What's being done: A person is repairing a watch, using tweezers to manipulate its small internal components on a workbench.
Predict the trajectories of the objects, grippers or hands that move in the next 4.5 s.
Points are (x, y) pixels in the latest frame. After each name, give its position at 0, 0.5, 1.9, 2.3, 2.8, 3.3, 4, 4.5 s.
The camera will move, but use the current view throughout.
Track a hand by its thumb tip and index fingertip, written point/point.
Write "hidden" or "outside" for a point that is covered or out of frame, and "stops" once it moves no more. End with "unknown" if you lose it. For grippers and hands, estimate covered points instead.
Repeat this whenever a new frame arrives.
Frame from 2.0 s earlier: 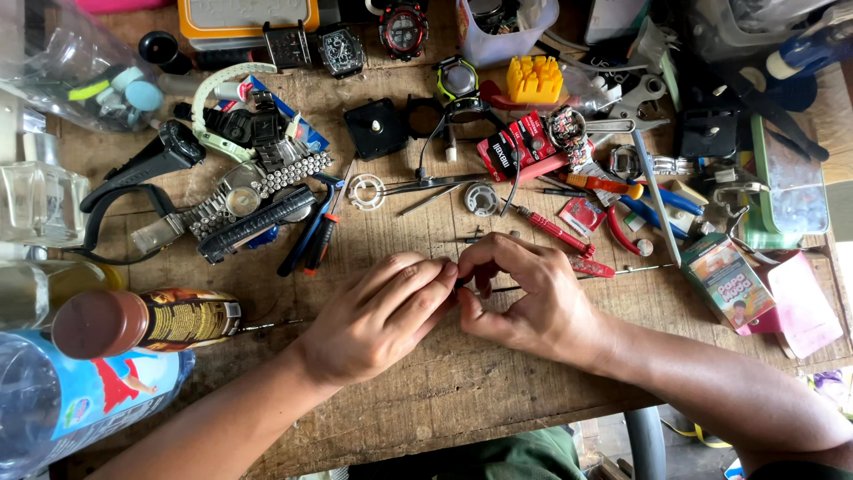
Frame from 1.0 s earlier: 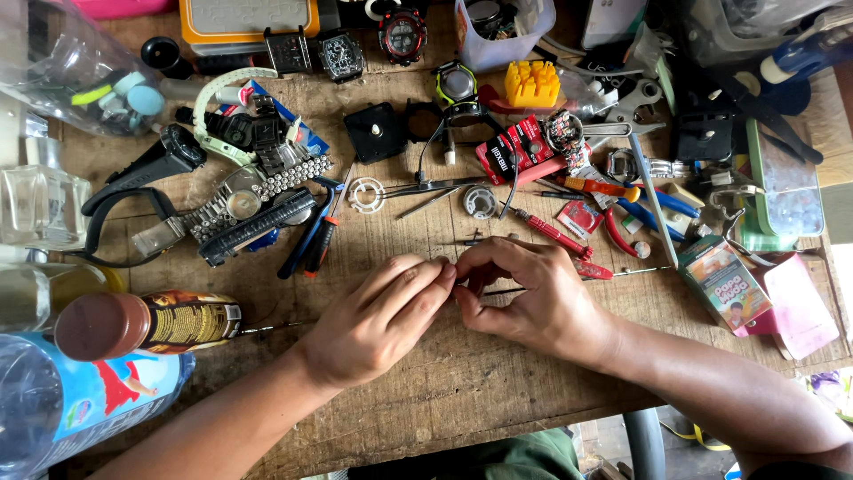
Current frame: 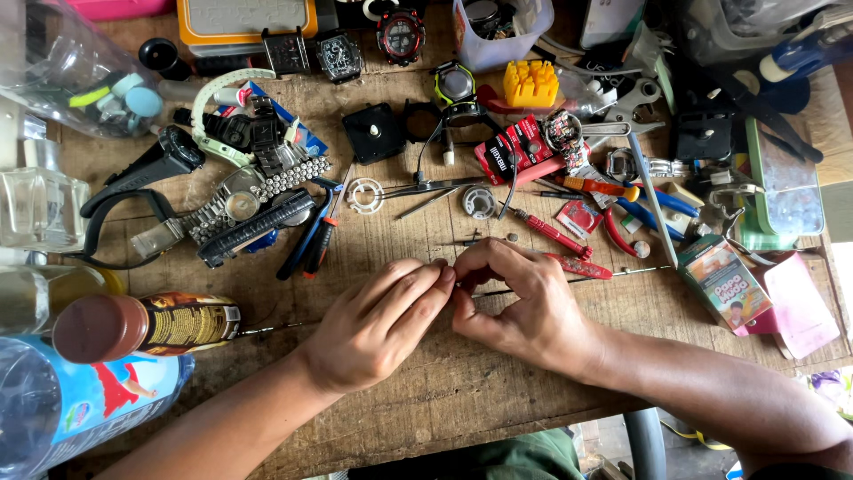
left hand: (446, 294)/(452, 289) (449, 291)/(453, 288) (451, 289)/(439, 251) (449, 293)/(440, 256) stops
right hand: (451, 291)/(453, 279) (461, 292)/(452, 271) (484, 269)/(468, 254) (483, 263)/(465, 248) (485, 260)/(465, 248) (474, 267)/(461, 252) (470, 271)/(458, 256) (466, 269)/(455, 253)

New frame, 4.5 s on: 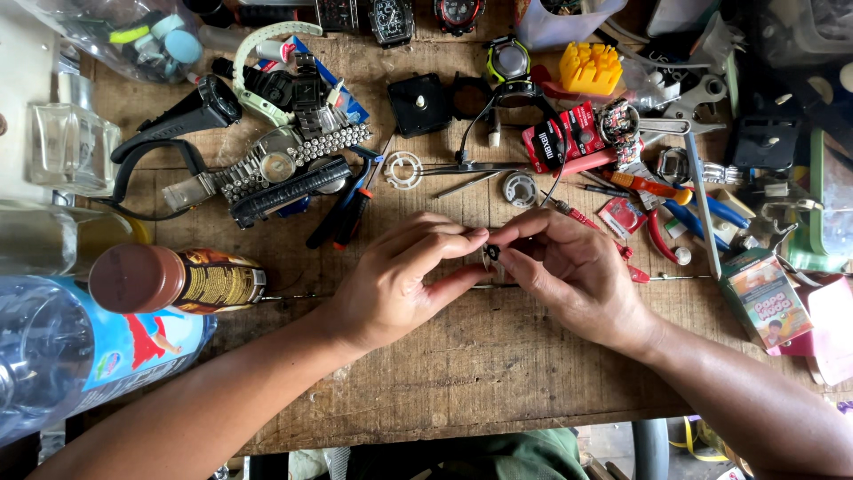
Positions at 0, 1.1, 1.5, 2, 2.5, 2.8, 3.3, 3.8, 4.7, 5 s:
round black watch dial: (485, 256) (482, 259) (483, 258) (484, 241) (491, 246) (493, 247) (494, 248) (497, 251) (477, 256) (461, 261)
left hand: (495, 271)/(485, 242) (489, 272)/(480, 258) (494, 272)/(485, 258) (481, 262)/(490, 224) (481, 262)/(497, 239) (483, 263)/(497, 246) (478, 251)/(500, 229) (477, 258)/(493, 242) (432, 219)/(441, 207) (439, 231)/(456, 226)
right hand: (505, 255)/(494, 238) (495, 260)/(495, 252) (494, 271)/(494, 260) (503, 257)/(499, 237) (498, 259)/(508, 234) (498, 261)/(509, 238) (499, 266)/(511, 251) (502, 265)/(505, 246) (484, 265)/(495, 266) (480, 273)/(477, 275)

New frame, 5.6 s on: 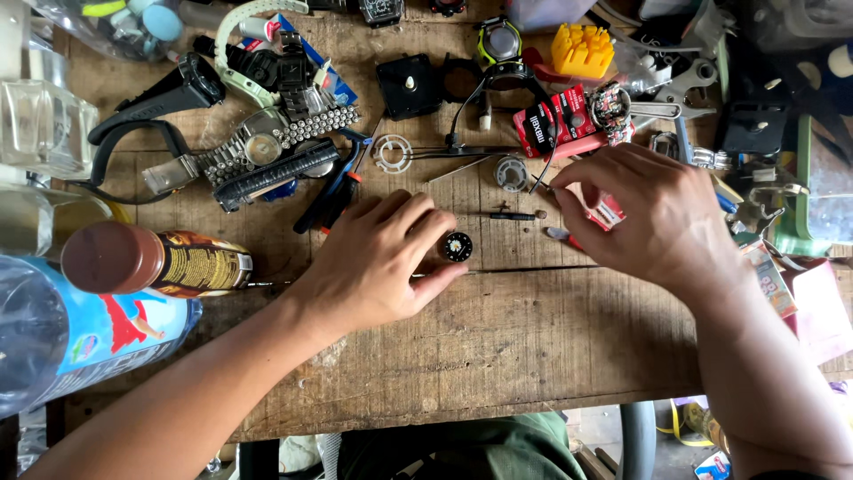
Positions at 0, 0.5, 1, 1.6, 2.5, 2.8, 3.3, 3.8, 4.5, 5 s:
thin metal tweezers: (460, 153) (460, 153) (460, 154) (481, 166) (492, 221) (484, 244) (500, 226) (497, 226) (488, 219) (488, 218)
left hand: (469, 269)/(447, 228) (452, 251)/(442, 219) (460, 246)/(448, 220) (471, 255)/(460, 217) (463, 243)/(452, 238) (474, 257)/(464, 249) (459, 243)/(462, 235) (459, 259)/(446, 222) (453, 254)/(443, 223) (451, 247)/(443, 225)
right hand: (556, 186)/(564, 190) (604, 148)/(593, 144) (501, 156)/(504, 139) (538, 157)/(541, 146) (518, 226)/(514, 216) (509, 250)/(499, 243) (509, 242)/(501, 228) (500, 228)/(499, 221) (495, 225)/(493, 217) (494, 223)/(494, 215)

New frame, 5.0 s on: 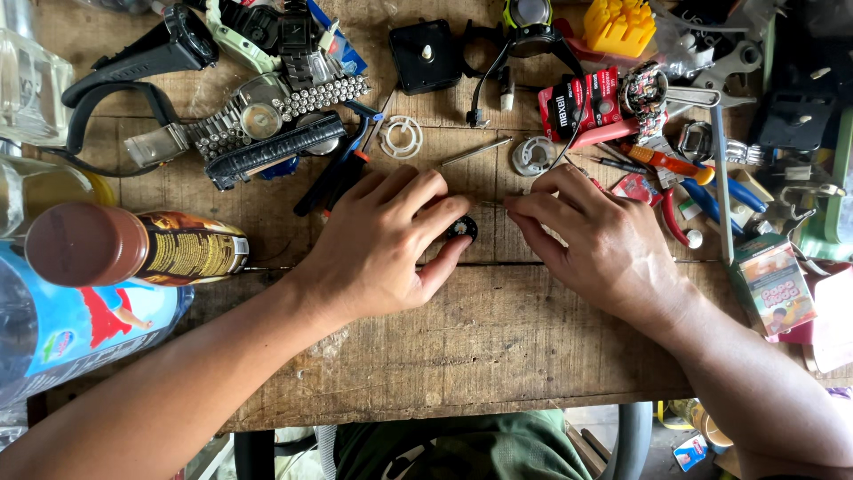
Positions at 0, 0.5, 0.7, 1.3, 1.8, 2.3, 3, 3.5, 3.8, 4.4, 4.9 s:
thin metal tweezers: (504, 204) (504, 205) (504, 204) (506, 203) (512, 202) (520, 202) (519, 204) (521, 202) (526, 202) stops
left hand: (467, 236)/(460, 212) (474, 249)/(464, 213) (473, 252)/(458, 217) (478, 242)/(464, 212) (477, 250)/(464, 216) (469, 226)/(458, 205) (453, 214)/(452, 202) (480, 247)/(467, 210) (482, 236)/(476, 198) (472, 222)/(473, 206) (484, 257)/(472, 208)

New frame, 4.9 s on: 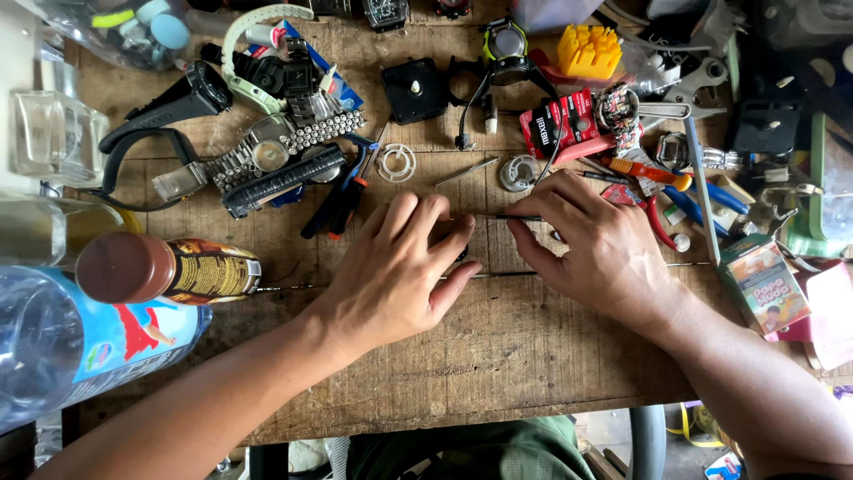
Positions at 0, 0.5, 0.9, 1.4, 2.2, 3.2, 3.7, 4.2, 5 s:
round black watch dial: (461, 252) (461, 252) (461, 252) (461, 252) (461, 252) (461, 252) (461, 252) (444, 244) (444, 245)
thin metal tweezers: (514, 217) (513, 218) (509, 215) (513, 215) (492, 241) (499, 237) (497, 232) (487, 235) (480, 238)
left hand: (476, 269)/(463, 225) (453, 227)/(450, 216) (450, 229)/(446, 213) (472, 244)/(457, 206) (461, 234)/(455, 219) (467, 233)/(461, 218) (468, 272)/(442, 231) (453, 266)/(451, 224) (452, 262)/(444, 227)
right hand: (514, 222)/(514, 212) (511, 222)/(508, 209) (507, 222)/(502, 207) (510, 220)/(505, 202) (500, 249)/(496, 249) (502, 245)/(506, 243) (499, 233)/(504, 226) (490, 243)/(485, 237) (488, 246)/(475, 240)

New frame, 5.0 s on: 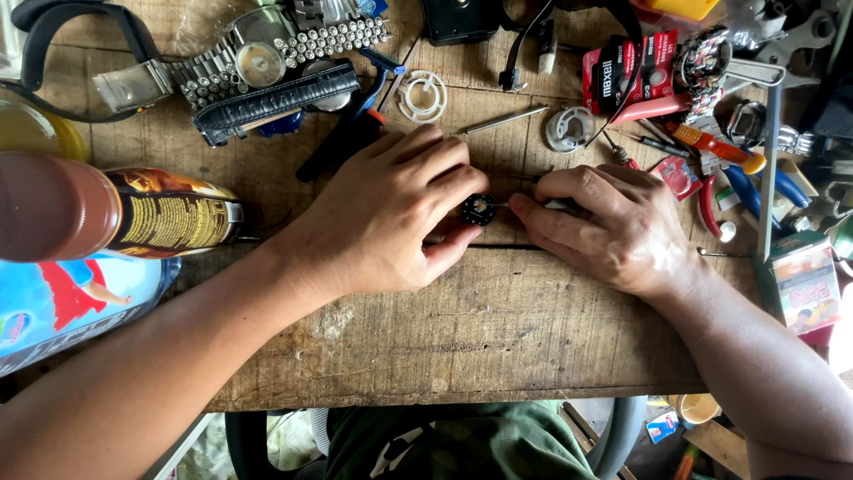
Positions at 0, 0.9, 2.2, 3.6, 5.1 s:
thin metal tweezers: (517, 204) (527, 208) (504, 213) (501, 208) (513, 178)
left hand: (482, 230)/(478, 186) (480, 232)/(477, 187) (479, 232)/(471, 191) (480, 233)/(468, 195) (465, 187)/(465, 153)
right hand: (525, 214)/(512, 206) (544, 214)/(542, 194) (517, 230)/(503, 211) (524, 220)/(500, 206) (526, 188)/(532, 183)

